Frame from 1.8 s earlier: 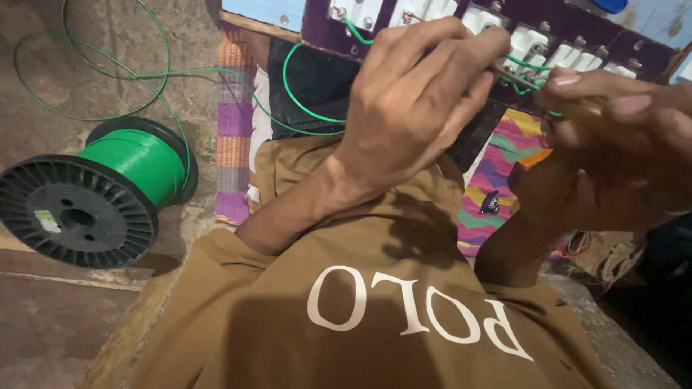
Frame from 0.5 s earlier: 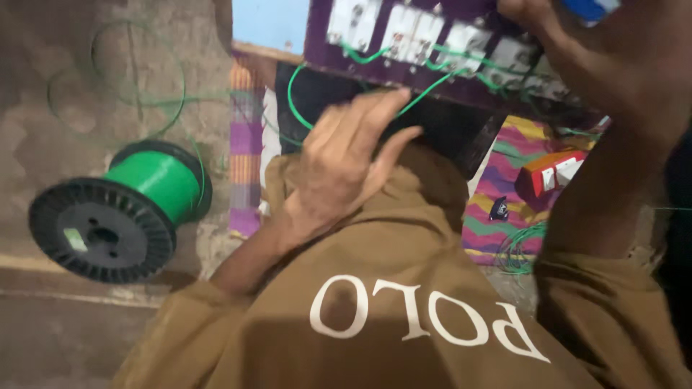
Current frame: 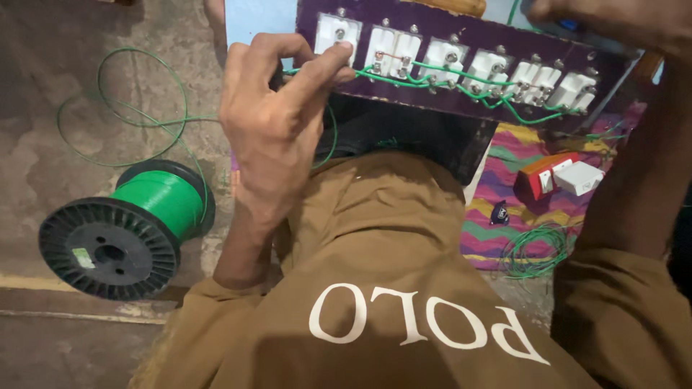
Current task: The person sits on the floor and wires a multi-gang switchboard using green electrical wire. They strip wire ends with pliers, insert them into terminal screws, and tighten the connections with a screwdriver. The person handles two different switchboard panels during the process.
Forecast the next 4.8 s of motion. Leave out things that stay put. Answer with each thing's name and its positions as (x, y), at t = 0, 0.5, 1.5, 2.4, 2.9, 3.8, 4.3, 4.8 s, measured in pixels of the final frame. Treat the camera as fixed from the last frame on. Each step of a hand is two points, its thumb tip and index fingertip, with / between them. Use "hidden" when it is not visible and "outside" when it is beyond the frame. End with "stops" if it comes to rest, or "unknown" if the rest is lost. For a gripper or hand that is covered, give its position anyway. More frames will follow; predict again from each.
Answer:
blue-handled wire stripper pliers: hidden hidden (364, 137) (378, 194) (481, 141) (491, 140) (579, 29) hidden
length of green wire: (331, 130) (334, 143) (323, 99) (272, 115) (359, 127) (426, 99) (321, 115) (234, 104)
left hand: (344, 73)/(346, 42) (340, 77)/(339, 60) (326, 99)/(316, 95) (348, 128)/(283, 142) (401, 115)/(367, 128) (472, 123)/(432, 98) (422, 153)/(353, 114) (351, 63)/(303, 92)

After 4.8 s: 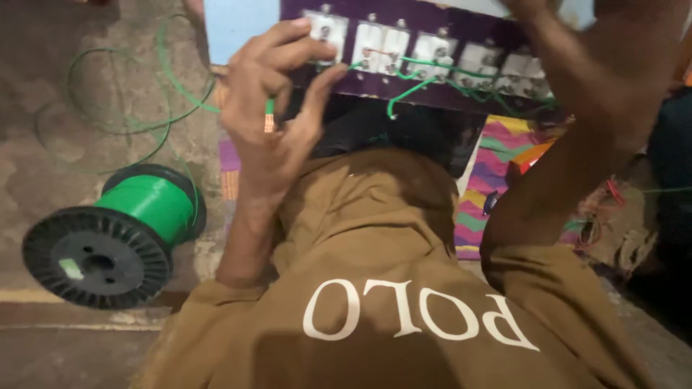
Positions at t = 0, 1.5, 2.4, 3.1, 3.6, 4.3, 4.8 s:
amber-handled screwdriver: hidden (348, 60) (418, 126) (400, 115) (406, 111) (402, 107) (405, 103)
length of green wire: (222, 109) (217, 96) (176, 122) (194, 129) (211, 120) (205, 105) (216, 110)
left hand: (339, 63)/(292, 95) (312, 62)/(297, 70) (316, 128)/(254, 101) (300, 90)/(284, 73) (321, 84)/(306, 68) (307, 83)/(316, 59) (319, 76)/(340, 44)
right hand: outside (277, 130)/(218, 115) (366, 87)/(378, 77) (352, 76)/(357, 62) (350, 66)/(358, 51) (350, 66)/(358, 51) (345, 72)/(362, 32)

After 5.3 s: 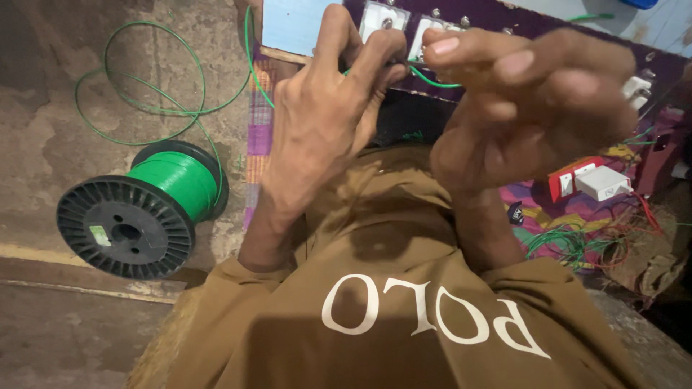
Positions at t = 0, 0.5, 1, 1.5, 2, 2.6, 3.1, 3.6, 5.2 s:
amber-handled screwdriver: (476, 78) (433, 83) (390, 88) (395, 80) (461, 67) (445, 101) (434, 125) (643, 106) outside
length of green wire: (262, 92) (270, 86) (300, 80) (293, 70) (260, 99) (252, 101) (255, 93) (332, 85) (590, 26)
left hand: (400, 69)/(393, 47) (387, 69)/(374, 49) (406, 67)/(403, 34) (400, 79)/(391, 43) (404, 75)/(394, 37) (399, 72)/(394, 37) (412, 77)/(410, 64) (332, 85)/(323, 48) (490, 145)/(555, 84)
right hand: (497, 78)/(555, 56) (377, 140)/(385, 110) (367, 148)/(352, 105) (373, 171)/(369, 133) (517, 74)/(549, 33) (411, 110)/(405, 89) (446, 93)/(431, 95) (575, 146)/(569, 108) outside

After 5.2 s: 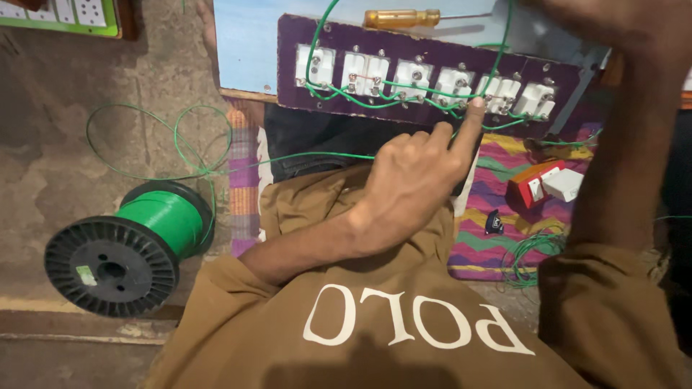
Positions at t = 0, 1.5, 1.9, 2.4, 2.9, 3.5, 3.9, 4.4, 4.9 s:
blue-handled wire stripper pliers: hidden (420, 262) (479, 176) (495, 189) (480, 137) (461, 75) (449, 35) stops
length of green wire: (502, 49) (404, 58) (402, 58) (439, 97) (378, 35) (275, 61) (268, 59) (266, 56) (259, 53)
left hand: (437, 157)/(476, 99) (410, 162)/(423, 157) (452, 148)/(457, 129) (444, 201)/(396, 194) (431, 131)/(432, 110) (457, 112)/(455, 101) (457, 108)/(456, 95) (459, 106)/(458, 94) (460, 103)/(461, 86)
right hand: (537, 19)/outside (401, 267)/(404, 233) (445, 187)/(482, 134) (455, 204)/(474, 168) (459, 29)/(465, 23) (593, 37)/(572, 46) (582, 29)/(564, 48) (582, 34)/(564, 49) (573, 27)/(580, 23)

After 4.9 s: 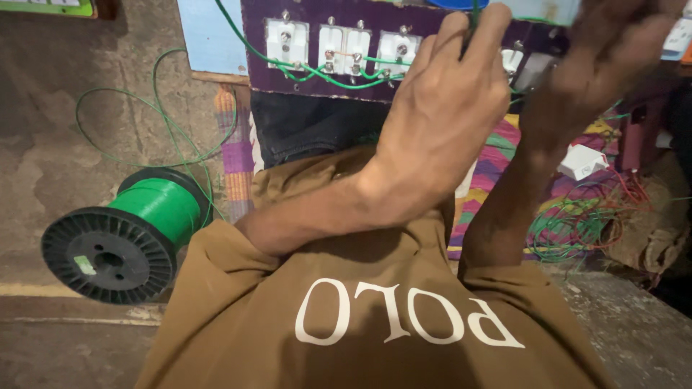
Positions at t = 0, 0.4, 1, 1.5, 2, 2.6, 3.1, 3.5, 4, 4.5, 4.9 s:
amber-handled screwdriver: hidden (519, 104) (521, 103) (550, 96) (622, 95) (564, 100) (545, 104) (544, 107) (555, 105) (546, 124) (681, 142)
length of green wire: (236, 30) (241, 32) (244, 29) (247, 30) (426, 16) (438, 22) (440, 22) (438, 24) (433, 30) (411, 9) outside
left hand: (467, 86)/(468, 66) (484, 90)/(489, 61) (487, 93)/(526, 28) (510, 75)/(534, 19) (475, 86)/(506, 58) (506, 89)/(505, 66) (498, 93)/(496, 76) (493, 92)/(502, 63) (492, 90)/(499, 70) (505, 101)/(508, 70) (511, 115)/(504, 79)
right hand: outside (529, 95)/(527, 81) (528, 96)/(533, 78) (521, 81)/(543, 61) (608, 112)/(655, 64) (577, 95)/(656, 103) (594, 129)/(613, 108) (586, 129)/(617, 102) (587, 135)/(630, 105) (601, 149)/(617, 122) outside

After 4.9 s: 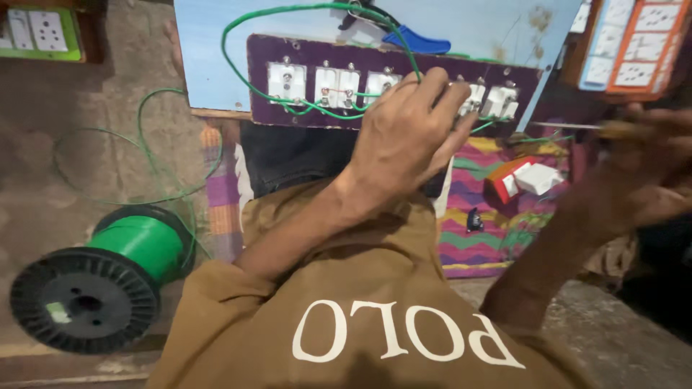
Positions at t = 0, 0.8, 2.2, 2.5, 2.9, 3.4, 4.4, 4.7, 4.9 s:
purple switchboard panel: (396, 86) (396, 86) (333, 294) (309, 341) (313, 281) (304, 258) (530, 28) outside (647, 152)
amber-handled screwdriver: (614, 130) hidden outside stops
length of green wire: (330, 6) outside (380, 305) (333, 369) (313, 334) (320, 307) (551, 51) outside hidden
left hand: (473, 115)/(464, 84) (443, 155)/(457, 126) (138, 311)/(433, 297) (156, 326)/(400, 282) (171, 323)/(396, 267) (202, 297)/(391, 233) (408, 87)/(432, 70) (450, 78)/(477, 22) (461, 97)/(463, 85)
right hand: (647, 139)/(651, 116) (624, 81)/(625, 69) (494, 315)/(478, 314) outside/(529, 367) (468, 295)/(476, 288) (450, 257)/(458, 207) (563, 147)/(685, 40) (615, 142)/outside (668, 171)/outside

